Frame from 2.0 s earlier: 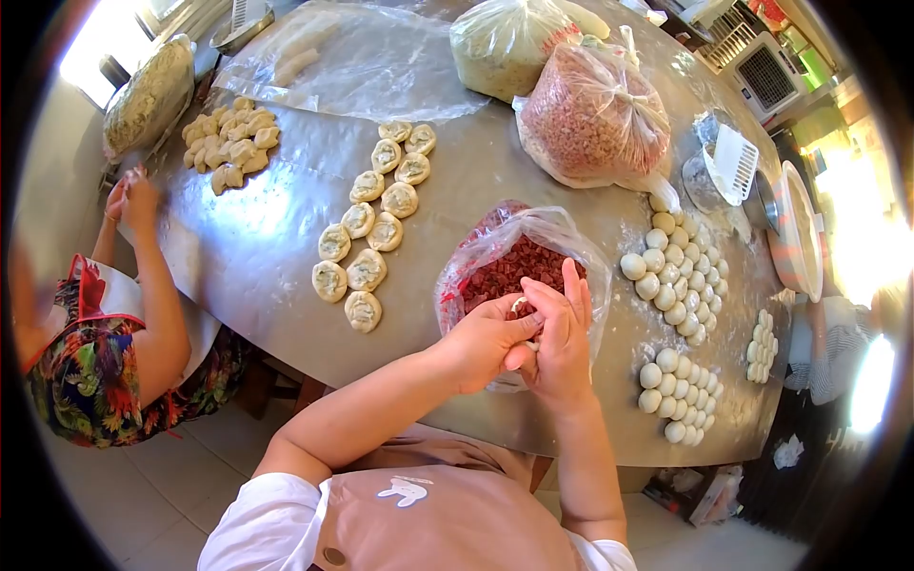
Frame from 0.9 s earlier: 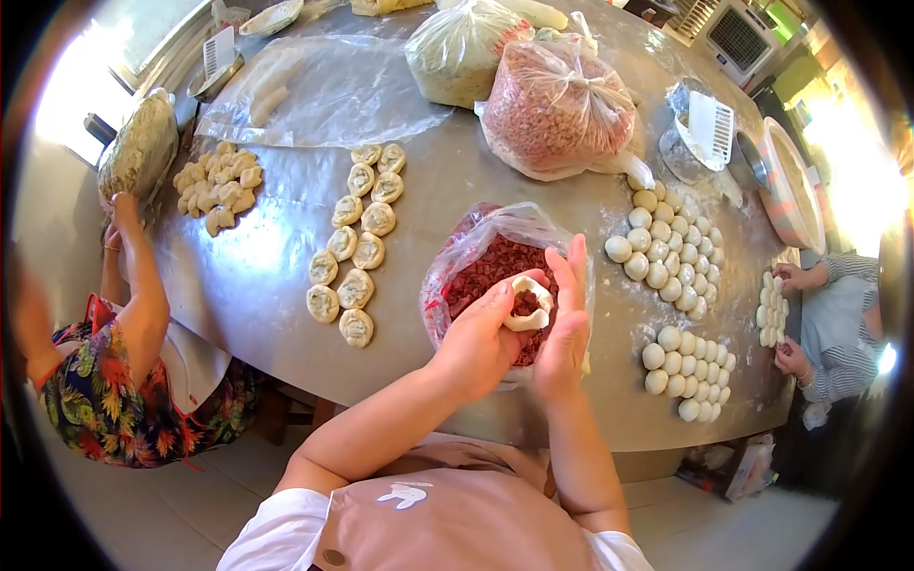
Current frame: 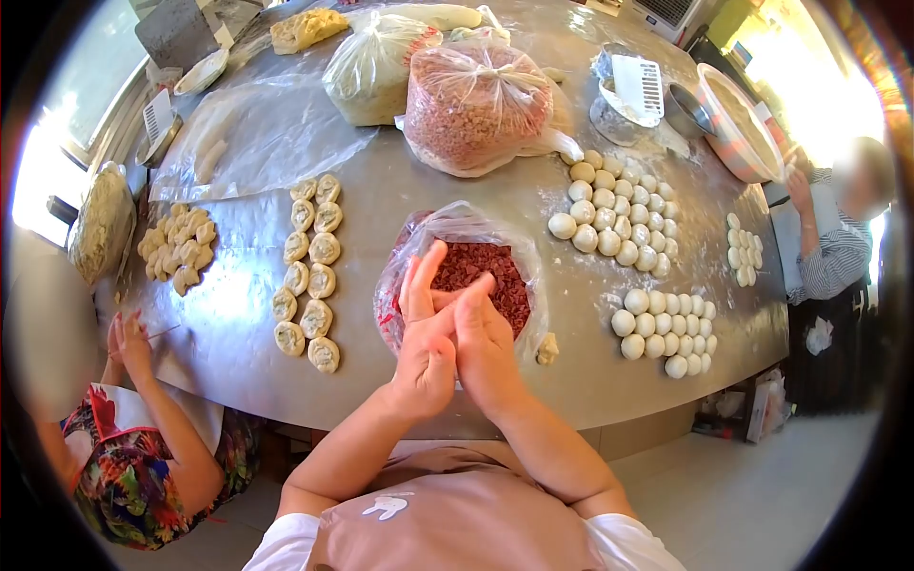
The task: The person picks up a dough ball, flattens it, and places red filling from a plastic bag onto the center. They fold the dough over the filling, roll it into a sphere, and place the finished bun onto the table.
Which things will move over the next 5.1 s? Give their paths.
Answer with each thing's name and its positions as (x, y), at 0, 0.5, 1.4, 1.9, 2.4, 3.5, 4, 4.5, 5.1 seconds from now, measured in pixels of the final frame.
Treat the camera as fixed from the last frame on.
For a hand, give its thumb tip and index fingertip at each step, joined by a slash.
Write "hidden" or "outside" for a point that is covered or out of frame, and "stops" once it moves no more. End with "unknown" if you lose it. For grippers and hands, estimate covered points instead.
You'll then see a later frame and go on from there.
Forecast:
filled dough bun: (469, 309) (478, 316) (418, 332) (436, 337) (577, 366) (660, 365) stops
filled dough bun: hidden (292, 369) (292, 369) (292, 369) (292, 369) (292, 369) (292, 369) (299, 369) (382, 362)
left hand: (447, 339)/(476, 276) (449, 322)/(483, 286) (403, 300)/(451, 305) (360, 281)/(436, 279) (478, 342)/(520, 301) (417, 343)/(443, 330) (269, 365)/(270, 353) (310, 373)/(290, 375) (375, 346)/(391, 337)
right hand: (462, 296)/(439, 291) (518, 249)/(518, 216) (452, 328)/(415, 309) (473, 320)/(431, 324) (608, 356)/(574, 347) (673, 362)/(654, 368) (637, 365)/(628, 362) (441, 308)/(456, 270) (465, 322)/(470, 311)

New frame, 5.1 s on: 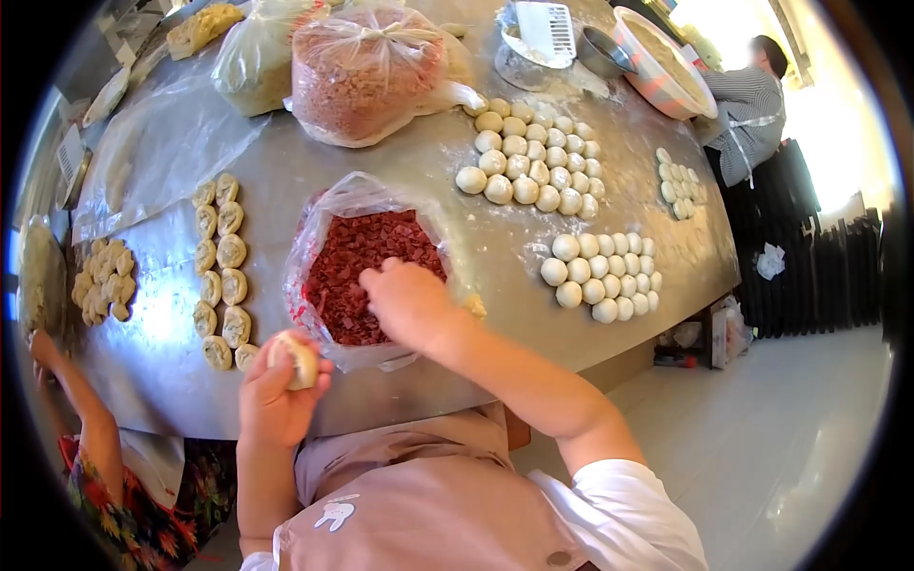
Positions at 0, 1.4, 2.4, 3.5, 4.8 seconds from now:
filled dough bun: (296, 361) (347, 286) (357, 285) (376, 281) (330, 325)
left hand: (283, 346)/(298, 332) (332, 266)/(357, 252) (362, 283)/(373, 252) (351, 278)/(384, 252) (300, 296)/(351, 276)
right hand: (378, 300)/(382, 288) (347, 328)/(347, 246) (363, 266)/(353, 252) (376, 236)/(374, 186) (328, 311)/(313, 306)

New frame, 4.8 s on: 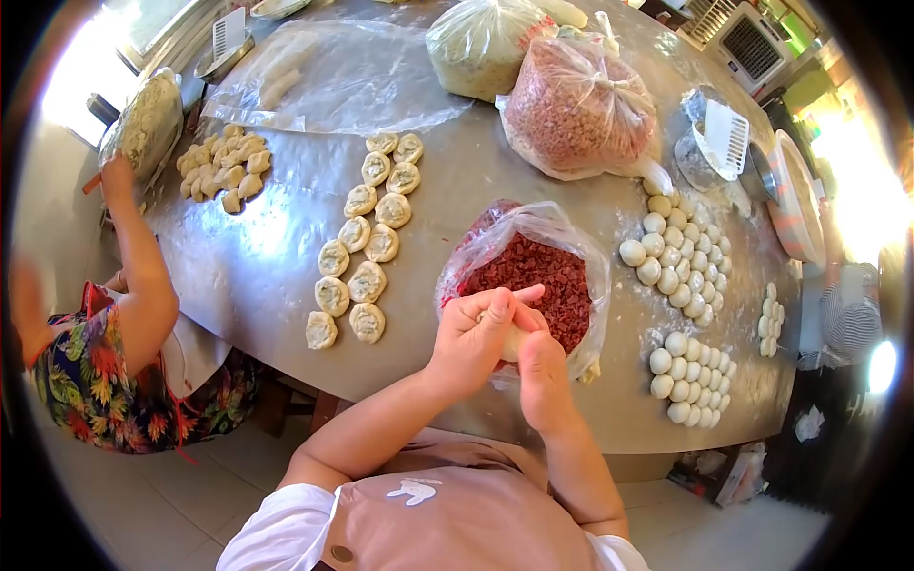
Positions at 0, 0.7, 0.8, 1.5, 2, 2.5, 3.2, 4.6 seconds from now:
filled dough bun: (516, 340) (621, 392) (649, 412) (670, 408) (665, 411) (565, 357) (533, 379) (475, 367)
left hand: (504, 303)/(541, 302) (558, 347)/(584, 304) (559, 346)/(578, 308) (525, 345)/(541, 331) (526, 360)/(540, 345) (579, 376)/(582, 333) (538, 384)/(567, 340) (463, 284)/(469, 351)
right hand: (539, 332)/(502, 314) (649, 386)/(618, 376) (666, 411)/(643, 401) (700, 406)/(658, 412) (682, 411)/(661, 412) (555, 400)/(593, 373) (539, 369)/(546, 359) (636, 379)/(638, 359)

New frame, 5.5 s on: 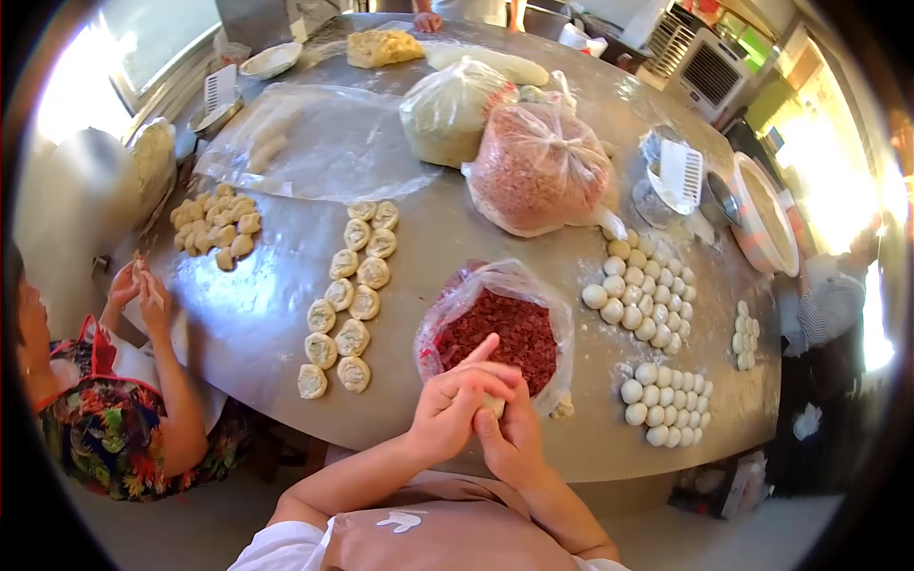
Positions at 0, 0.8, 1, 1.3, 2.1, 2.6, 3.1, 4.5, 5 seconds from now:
filled dough bun: (491, 405) (620, 439) (641, 446) (645, 432) stops
filled dough bun: hidden hidden hidden hidden (280, 368) (280, 368) (286, 380) (480, 356) (482, 358)
left hand: (476, 392)/(506, 379) (531, 422)/(535, 379) (534, 429)/(543, 397) (523, 416)/(528, 401) (489, 412)/(500, 398) (362, 397)/(364, 380) (291, 381)/(277, 379) (467, 334)/(489, 327) (484, 345)/(493, 335)
right hand: (487, 410)/(485, 377) (638, 442)/(614, 436) (657, 447)/(636, 444) (662, 429)/(638, 434) (667, 436)/(625, 453) (637, 431)/(609, 452) (514, 361)/(534, 339) (494, 358)/(493, 333) (496, 362)/(500, 347)

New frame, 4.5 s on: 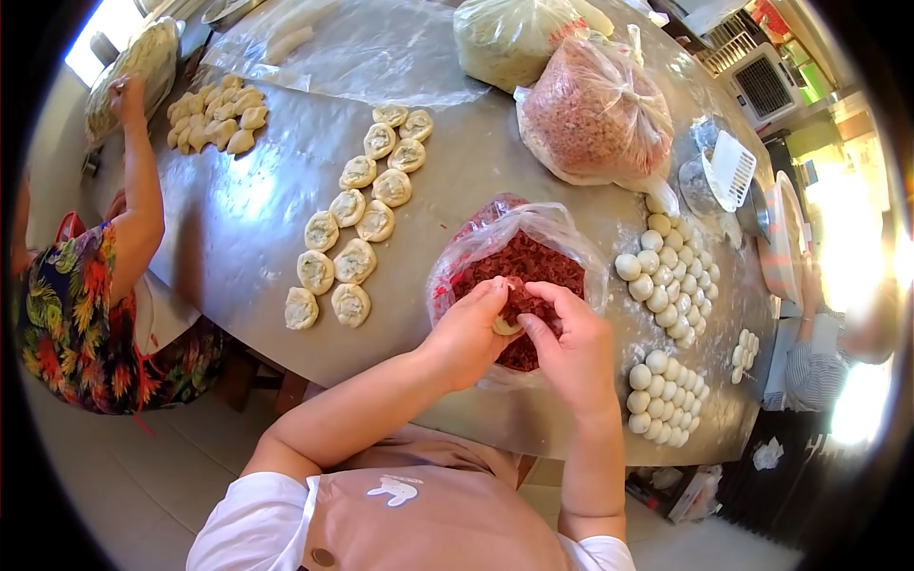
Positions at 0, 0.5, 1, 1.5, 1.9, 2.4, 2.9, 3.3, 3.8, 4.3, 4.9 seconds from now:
filled dough bun: (508, 311) (510, 314) (507, 315) (519, 308) (530, 338) (551, 327) (511, 331) (544, 335) hidden hidden (500, 328)
left hand: (498, 282)/(523, 278) (515, 298)/(527, 289) (508, 286)/(520, 281) (514, 288)/(528, 277) (534, 328)/(552, 319) (528, 304)/(560, 283) (524, 330)/(539, 310) (543, 337)/(567, 311) (535, 326)/(550, 261) (517, 275)/(532, 316) (505, 291)/(535, 269)
right hand: (528, 319)/(534, 289) (528, 323)/(537, 307) (544, 313)/(549, 295) (545, 328)/(566, 304) (509, 383)/(557, 304) (595, 327)/(561, 302) (526, 328)/(518, 311) (600, 339)/(566, 269) (551, 330)/(555, 280) (637, 362)/(618, 269) (539, 341)/(507, 304)

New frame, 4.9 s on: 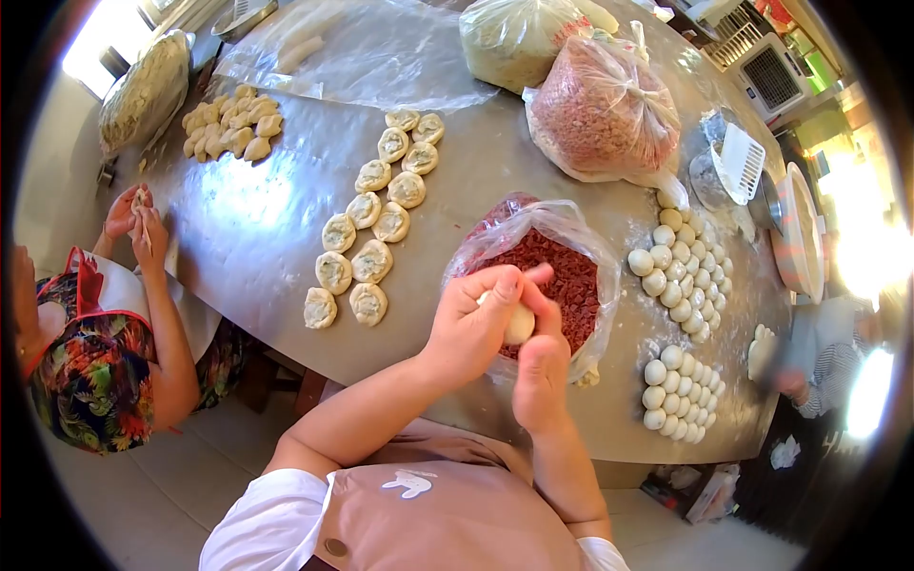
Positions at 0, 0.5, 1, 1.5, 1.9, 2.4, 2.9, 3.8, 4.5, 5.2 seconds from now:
filled dough bun: (511, 318) (528, 323) (527, 340) (709, 433) stops
filled dough bun: (320, 308) (320, 308) (320, 308) (320, 308) (320, 308) (320, 308) (320, 306) (333, 308) (528, 312) (529, 295)
left hand: (515, 281)/(545, 261) (492, 275)/(527, 230) (542, 333)/(564, 265) (597, 387)/(594, 341) (578, 378)/(579, 362) (504, 355)/(516, 338) (326, 328)/(319, 301) (321, 302)/(334, 286) (519, 277)/(543, 281) (539, 290)/(546, 283)
right hand: (549, 330)/(518, 295) (579, 312)/(522, 306) (567, 324)/(512, 324) (722, 434)/(716, 422) (721, 430)/(712, 439) (749, 449)/(733, 441) (544, 301)/(561, 277) (552, 302)/(560, 289) (542, 318)/(547, 286) (551, 309)/(561, 284)

